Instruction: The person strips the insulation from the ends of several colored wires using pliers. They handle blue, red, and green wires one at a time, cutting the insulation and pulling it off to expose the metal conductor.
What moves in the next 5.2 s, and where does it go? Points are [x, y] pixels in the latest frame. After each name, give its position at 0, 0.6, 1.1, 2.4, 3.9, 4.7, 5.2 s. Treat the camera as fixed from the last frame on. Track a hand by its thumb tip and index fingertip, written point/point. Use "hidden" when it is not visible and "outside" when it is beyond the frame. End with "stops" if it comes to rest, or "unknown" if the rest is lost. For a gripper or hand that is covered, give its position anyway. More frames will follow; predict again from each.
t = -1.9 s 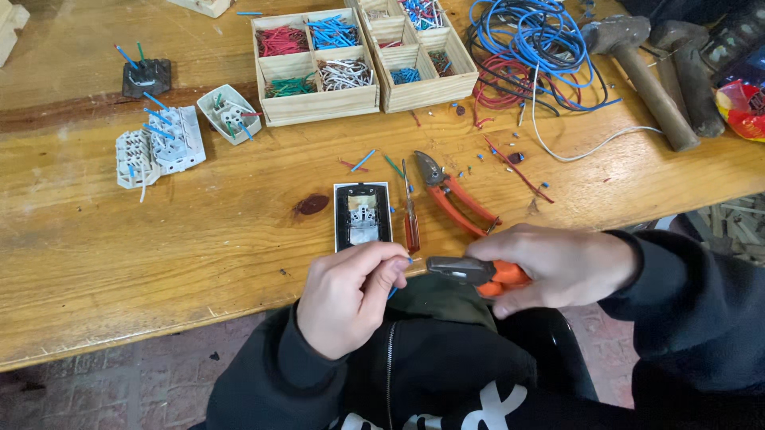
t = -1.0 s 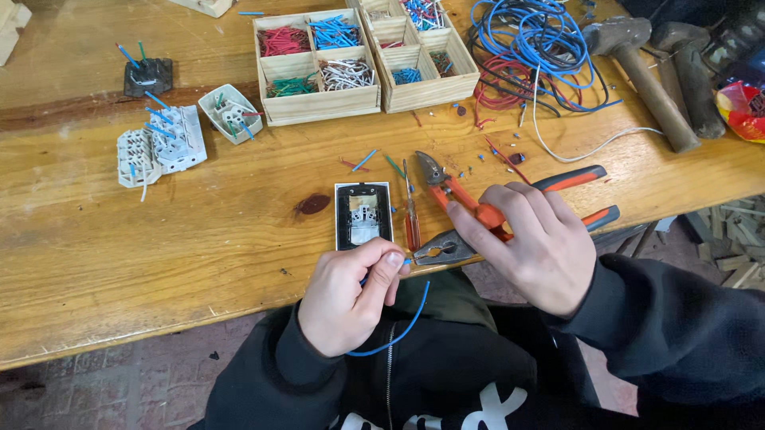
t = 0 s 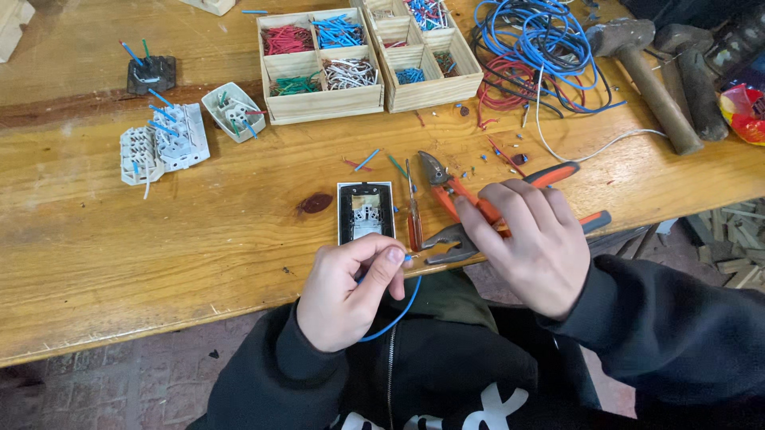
orange and grey combination pliers: [502, 227] [510, 225] [499, 223] [503, 219] [495, 200] [478, 207] [481, 214]
blue wire: [380, 333] [405, 389] [393, 386] [376, 346] [371, 360] [359, 369] [373, 348]
left hand: [398, 249]/[409, 269] [404, 254]/[414, 283] [405, 255]/[416, 283] [394, 255]/[402, 270] [392, 248]/[404, 274] [400, 248]/[412, 279] [393, 244]/[406, 270]
right hand: [486, 213]/[463, 199] [489, 198]/[454, 196] [487, 196]/[453, 191] [479, 209]/[456, 194] [482, 203]/[455, 181] [466, 194]/[445, 185] [470, 202]/[455, 193]

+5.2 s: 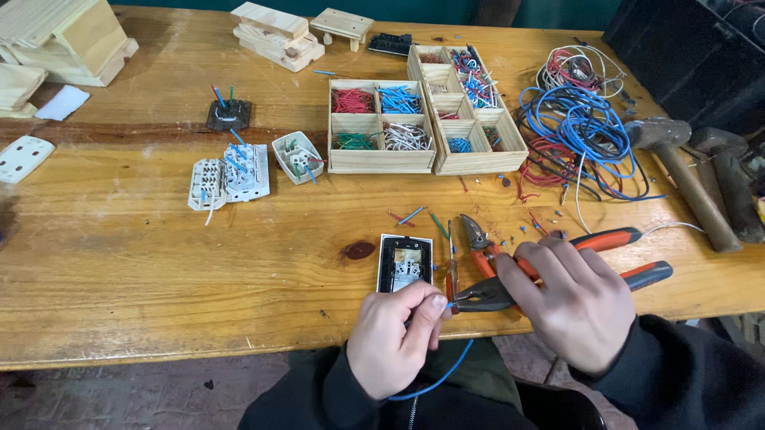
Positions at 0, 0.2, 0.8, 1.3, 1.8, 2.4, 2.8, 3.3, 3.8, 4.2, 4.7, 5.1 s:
orange and grey combination pliers: [538, 279] [530, 298] [543, 288] [536, 296] [523, 312] [537, 223] [551, 241] stops
blue wire: [409, 397] [413, 391] [427, 374] [426, 367] [429, 361] [431, 354] [433, 355] [433, 355] [464, 327] [423, 399] [435, 361] [516, 281]
left hand: [440, 295]/[447, 322] [443, 303]/[446, 310] [442, 305]/[446, 321] [439, 304]/[443, 321] [448, 304]/[450, 315] [437, 301]/[445, 316] [439, 305]/[449, 325] [442, 307]/[449, 327] [463, 323]/[465, 326] [413, 296]/[430, 306] [287, 245]/[302, 240] [399, 272]/[365, 226]
right hand: [516, 265]/[502, 255] [511, 301]/[503, 284] [531, 287]/[505, 255] [516, 273]/[500, 263] [508, 322]/[513, 317] [527, 227]/[539, 209] [494, 249]/[501, 224] [463, 318]/[459, 318] [476, 318]/[474, 329] [418, 377]/[409, 348] [465, 396]/[472, 386] [541, 291]/[534, 294]

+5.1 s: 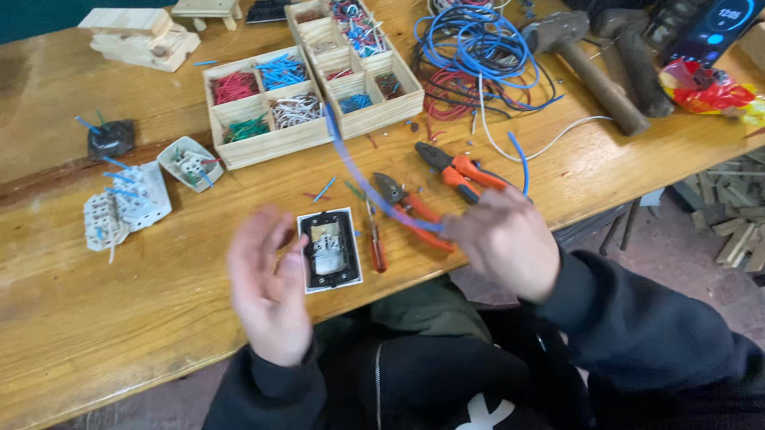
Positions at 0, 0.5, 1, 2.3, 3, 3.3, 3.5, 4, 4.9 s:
blue wire: [424, 226] [496, 127] hidden hidden hidden hidden hidden hidden hidden
left hand: [285, 257]/[239, 222] [394, 270]/[390, 257] [374, 264]/[373, 256] [367, 265]/[364, 257] [369, 266]/[366, 259] [369, 267]/[366, 259] [368, 265]/[366, 259] [368, 267]/[367, 258] [398, 260]/[394, 251]
right hand: [448, 228]/[445, 232] [491, 130]/[500, 137] [456, 141]/[451, 121] [491, 116]/[483, 105] [523, 117]/[505, 102] [530, 119]/[509, 106] [522, 122]/[504, 108] [534, 83]/[527, 80] [546, 108]/[547, 116]

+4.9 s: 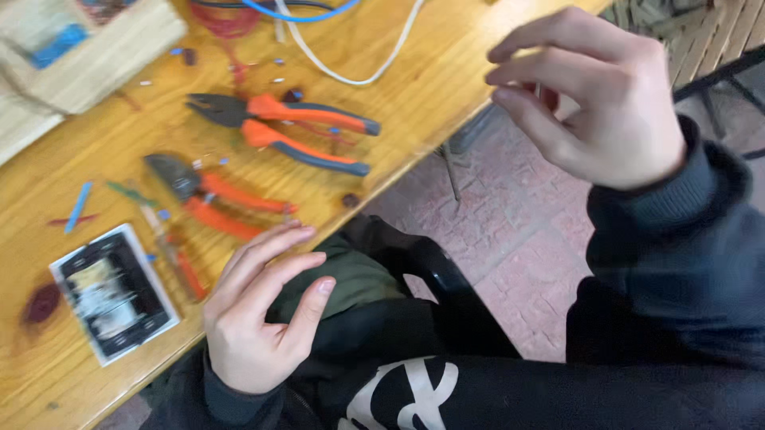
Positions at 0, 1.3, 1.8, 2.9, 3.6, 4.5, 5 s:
orange and grey combination pliers: [273, 124] [273, 124] [273, 124] [273, 124] [411, 158] [347, 265] [348, 271]
red wire: hidden hidden hidden hidden [286, 241] [280, 258] [283, 273]
left hand: [325, 271]/[322, 259] [199, 259]/[184, 238] [277, 244]/[267, 230] [282, 260]/[276, 244] [269, 253]/[290, 251] [267, 273]/[283, 263] [275, 286]/[294, 269]
right hand: [495, 77]/[497, 87] [556, 160]/[558, 161] [457, 141]/[456, 134] [411, 70]/[413, 54] [410, 172]/[425, 157] [355, 303]/[334, 292] [336, 305]/[352, 302]

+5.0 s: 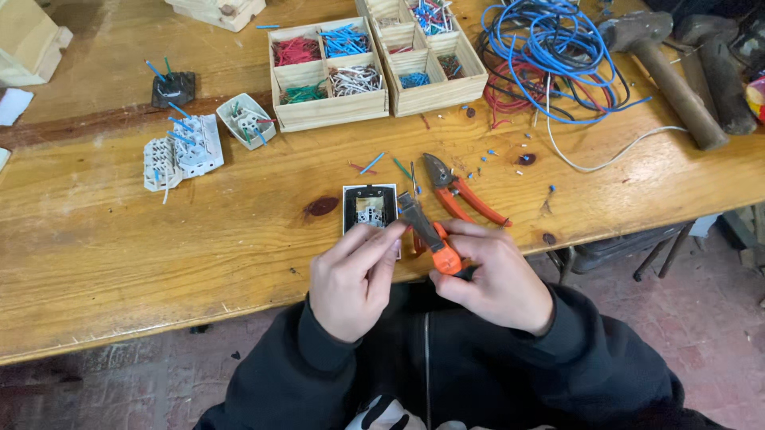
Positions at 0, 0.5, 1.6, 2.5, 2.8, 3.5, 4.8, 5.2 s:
orange and grey combination pliers: [442, 251] [430, 250] [426, 241] [499, 156] [527, 152] [530, 149] [517, 173] [517, 173]
orange-handled shears: [457, 192] [457, 192] [457, 192] [457, 192] [457, 192] [457, 192] [453, 196] [475, 165]
red wire: [400, 229] hidden hidden [394, 214] [405, 221] [403, 217] [394, 216] [397, 216]
left hand: [392, 239]/[411, 228] [388, 248]/[394, 238] [376, 235]/[391, 232] [383, 224]/[399, 213] [396, 230]/[411, 221] [394, 225]/[410, 216] [388, 220]/[398, 217] [390, 219]/[402, 217]
right hand: [429, 277]/[445, 278] [418, 269]/[420, 250] [418, 244]/[421, 227] [499, 174]/[506, 144] [522, 171]/[529, 150] [522, 161]/[532, 166] [453, 232]/[468, 190] [453, 204]/[469, 157]

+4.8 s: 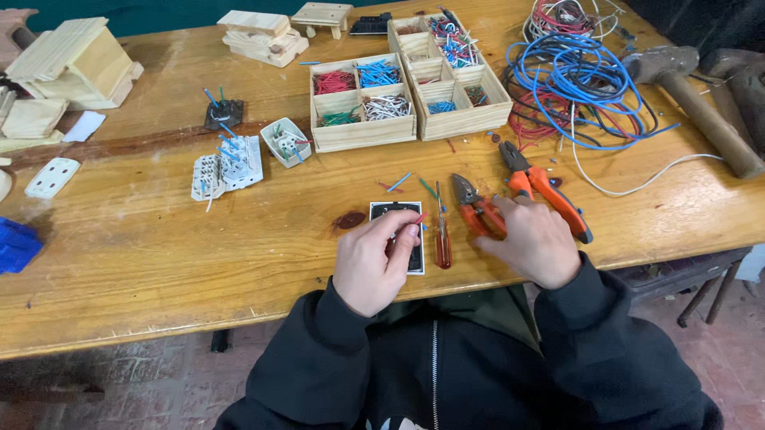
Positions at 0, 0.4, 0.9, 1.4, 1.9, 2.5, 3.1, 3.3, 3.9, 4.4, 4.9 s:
orange-handled shears: [476, 211] [498, 180] [496, 215] [468, 257] [466, 259] [476, 267] [479, 267] [479, 266] [479, 269] [486, 278] [485, 273]
red wire: [417, 221] [420, 220] [421, 218] [422, 224] [424, 224] [433, 251] [435, 252] [435, 250] [434, 249] [433, 270] [432, 261]
left hand: [412, 225]/[421, 222] [413, 223]/[425, 221] [414, 222]/[426, 220] [419, 225]/[426, 225] [418, 230]/[424, 227] [430, 263]/[439, 265] [432, 256]/[435, 256] [436, 257]/[437, 254] [429, 259]/[443, 258] [430, 272]/[438, 292] [433, 265]/[435, 261]
right hand: [476, 247]/[491, 207] [476, 216]/[492, 172] [469, 247]/[482, 188] [459, 260]/[446, 240] [457, 264]/[454, 255] [458, 256]/[447, 246] [462, 253]/[449, 242] [466, 257]/[450, 244] [467, 258]/[450, 246] [453, 269]/[451, 247] [455, 261]/[451, 244]

